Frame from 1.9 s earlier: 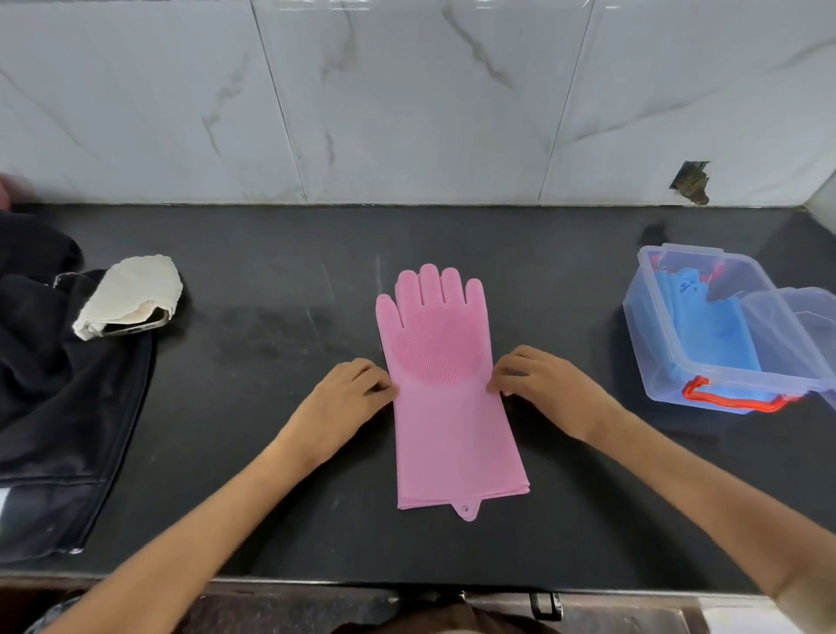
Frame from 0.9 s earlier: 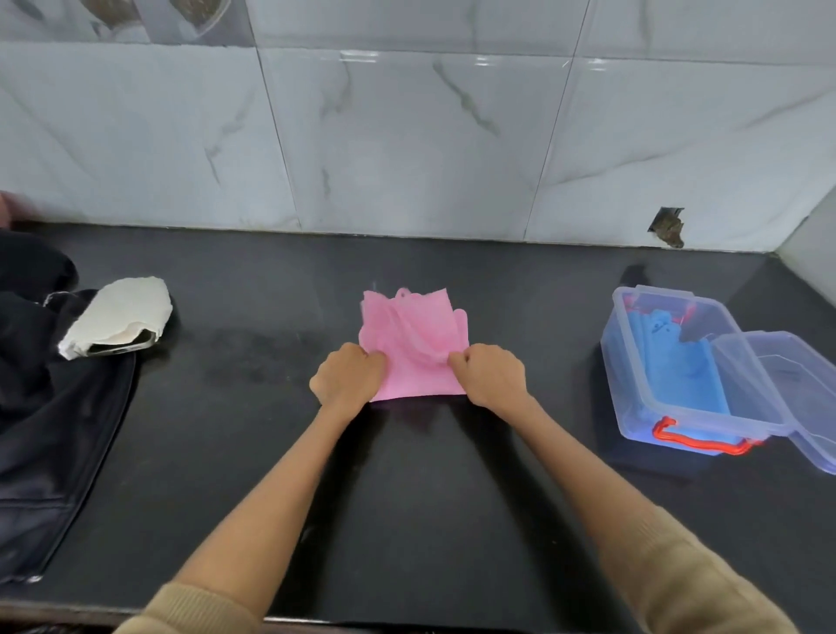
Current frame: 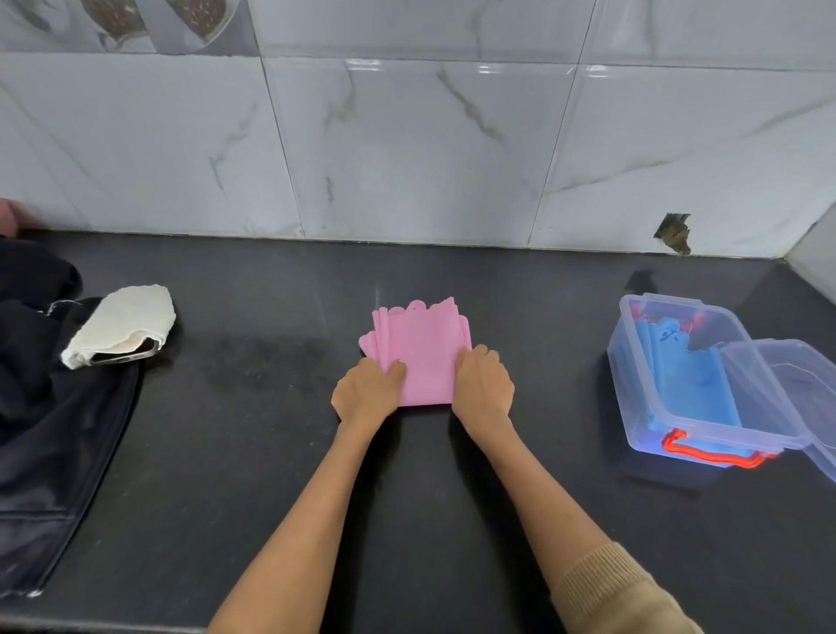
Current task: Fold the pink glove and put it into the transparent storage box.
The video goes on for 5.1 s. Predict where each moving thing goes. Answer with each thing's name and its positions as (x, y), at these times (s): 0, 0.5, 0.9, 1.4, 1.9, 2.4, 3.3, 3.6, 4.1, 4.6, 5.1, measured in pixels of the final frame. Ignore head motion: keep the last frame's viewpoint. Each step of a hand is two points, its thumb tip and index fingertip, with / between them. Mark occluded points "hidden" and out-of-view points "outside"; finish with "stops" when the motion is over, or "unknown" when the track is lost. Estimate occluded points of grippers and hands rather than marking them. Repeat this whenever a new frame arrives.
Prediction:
pink rubber glove: (422, 356) (410, 365) (409, 367) (606, 300) (700, 351) (682, 350) (662, 352) (660, 372) (661, 374) (620, 364) (472, 348)
transparent storage box with red buckles: (691, 386) (691, 386) (691, 386) (691, 386) (691, 386) (691, 386) (691, 386) (683, 392) (676, 391) (632, 381) (476, 362)
left hand: (394, 360)/(374, 378) (381, 373)/(384, 375) (378, 365)/(375, 367) (587, 286)/(561, 270) (684, 330)/(649, 302) (707, 352)/(696, 299) (692, 380)/(683, 326) (642, 342)/(614, 295) (653, 337)/(617, 312) (618, 335)/(607, 315) (458, 321)/(458, 303)
right hand: (467, 376)/(474, 363) (458, 340)/(455, 361) (447, 353)/(448, 345) (690, 292)/(697, 277) (792, 336)/(790, 328) (709, 349)/(717, 312) (665, 381)/(678, 343) (730, 346)/(722, 313) (744, 357)/(741, 336) (695, 343)/(675, 338) (529, 322)/(525, 314)

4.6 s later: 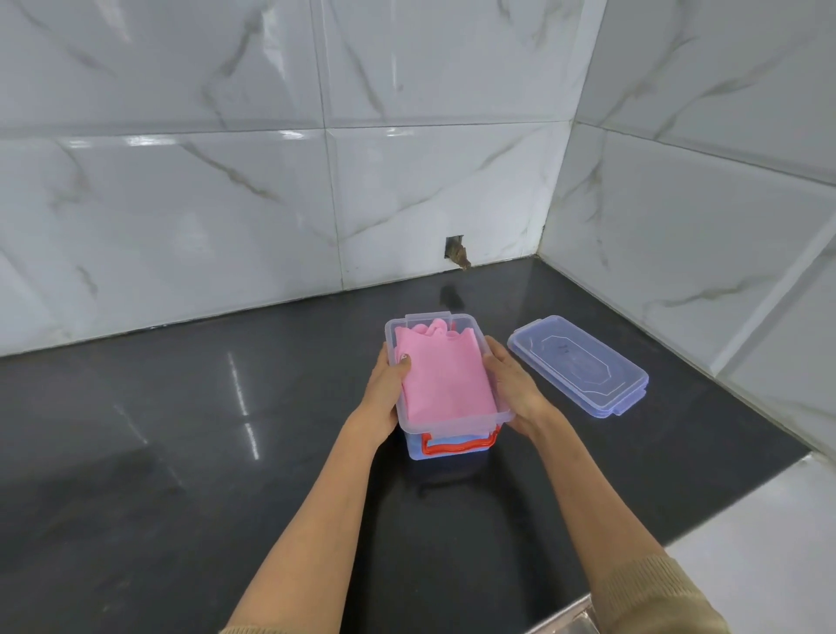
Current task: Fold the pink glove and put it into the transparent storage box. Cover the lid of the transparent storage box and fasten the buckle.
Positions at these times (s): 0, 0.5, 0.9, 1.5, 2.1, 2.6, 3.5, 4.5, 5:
pink rubber glove: (443, 375) (302, 408) (231, 457) (226, 464) (232, 462) stops
transparent storage box with red buckles: (444, 392) (302, 425) (232, 475) (232, 481) (241, 467) stops
transparent box lid: (577, 365) (577, 365) (577, 365) (577, 365) (577, 365) (573, 363) (562, 374) (262, 455) (229, 474)
left hand: (419, 357)/(411, 340) (265, 392)/(265, 372) (178, 448)/(179, 421) (172, 453)/(176, 427) (348, 373)/(307, 326) (556, 377)/(525, 341) (538, 384)/(516, 348) (185, 473)/(186, 401) (135, 517)/(107, 453)
right hand: (476, 346)/(465, 344) (337, 370)/(339, 361) (269, 409)/(282, 383) (255, 414)/(257, 393) (458, 386)/(464, 363) (609, 368)/(608, 343) (603, 373)/(607, 364) (326, 439)/(329, 394) (286, 468)/(281, 420)

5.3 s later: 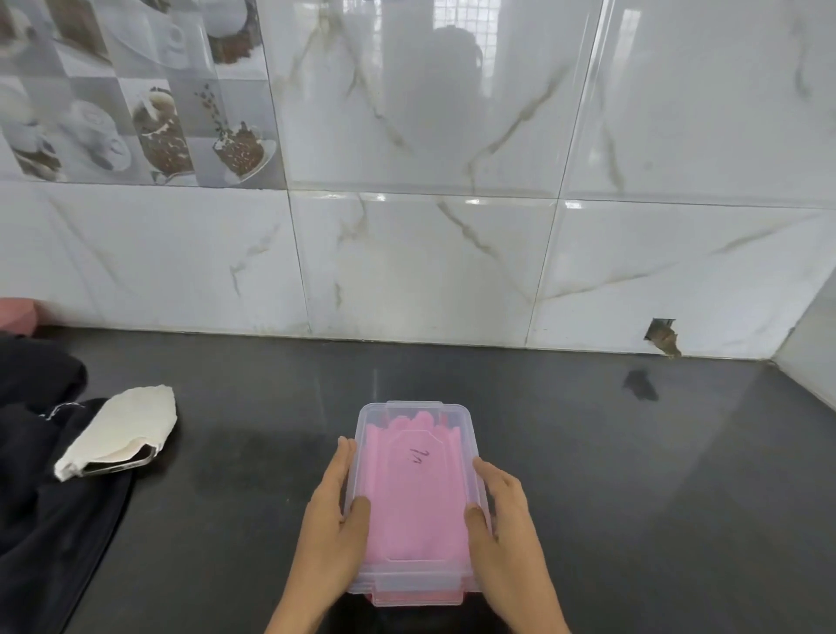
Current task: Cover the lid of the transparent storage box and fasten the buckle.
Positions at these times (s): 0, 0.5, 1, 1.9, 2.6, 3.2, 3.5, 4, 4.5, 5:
transparent box lid: (415, 497) (420, 493) (416, 477) (421, 495) stops
left hand: (357, 496)/(348, 432) (381, 381)/(375, 407) (371, 388)/(375, 417) (414, 402)/(404, 421) (407, 406)/(394, 398) (408, 404)/(393, 402) (408, 404)/(393, 403) (392, 441)/(394, 439) (401, 611)/(394, 550) (402, 603)/(393, 546)
right hand: (473, 498)/(474, 449) (457, 389)/(447, 419) (459, 396)/(455, 419) (431, 386)/(441, 420) (425, 389)/(431, 388) (425, 391)/(432, 400) (424, 390)/(432, 398) (431, 456)/(419, 453) (437, 606)/(437, 533) (448, 591)/(444, 531)

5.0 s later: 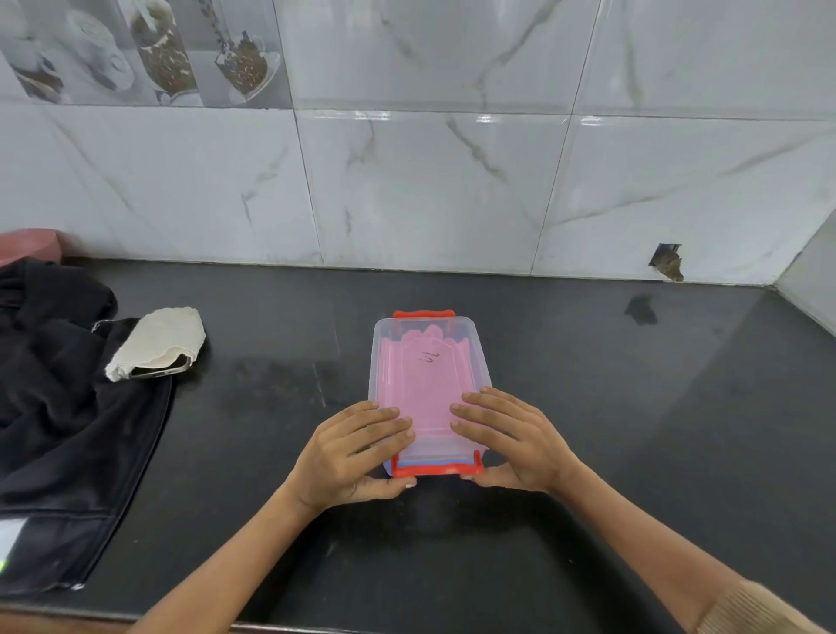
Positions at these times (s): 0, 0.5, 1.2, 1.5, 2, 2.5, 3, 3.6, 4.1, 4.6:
pink rubber glove: (426, 386) (426, 386) (437, 384) (446, 382) (442, 380) (444, 381) (478, 369) (492, 362) (490, 376) (489, 374)
transparent storage box with red buckles: (430, 400) (430, 398) (436, 397) (447, 395) (443, 392) (446, 391) (480, 379) (494, 373) (492, 385) (493, 384)
transparent box lid: (430, 387) (430, 384) (439, 383) (450, 382) (445, 373) (447, 374) (481, 362) (495, 358) (493, 375) (493, 371)
left hand: (416, 466)/(407, 427) (412, 446)/(407, 432) (442, 315)/(439, 276) (420, 325)/(411, 299) (374, 368)/(362, 340) (378, 391)/(400, 381) (417, 379)/(431, 374) (449, 387)/(376, 393) (468, 387)/(428, 378) (441, 372)/(468, 379)
right hand: (455, 459)/(452, 414) (470, 433)/(453, 420) (363, 461)/(387, 399) (421, 432)/(418, 426) (522, 384)/(494, 364) (526, 376)/(515, 347) (544, 379)/(520, 359) (605, 344)/(563, 340) (582, 345)/(559, 393) (544, 386)/(521, 371)

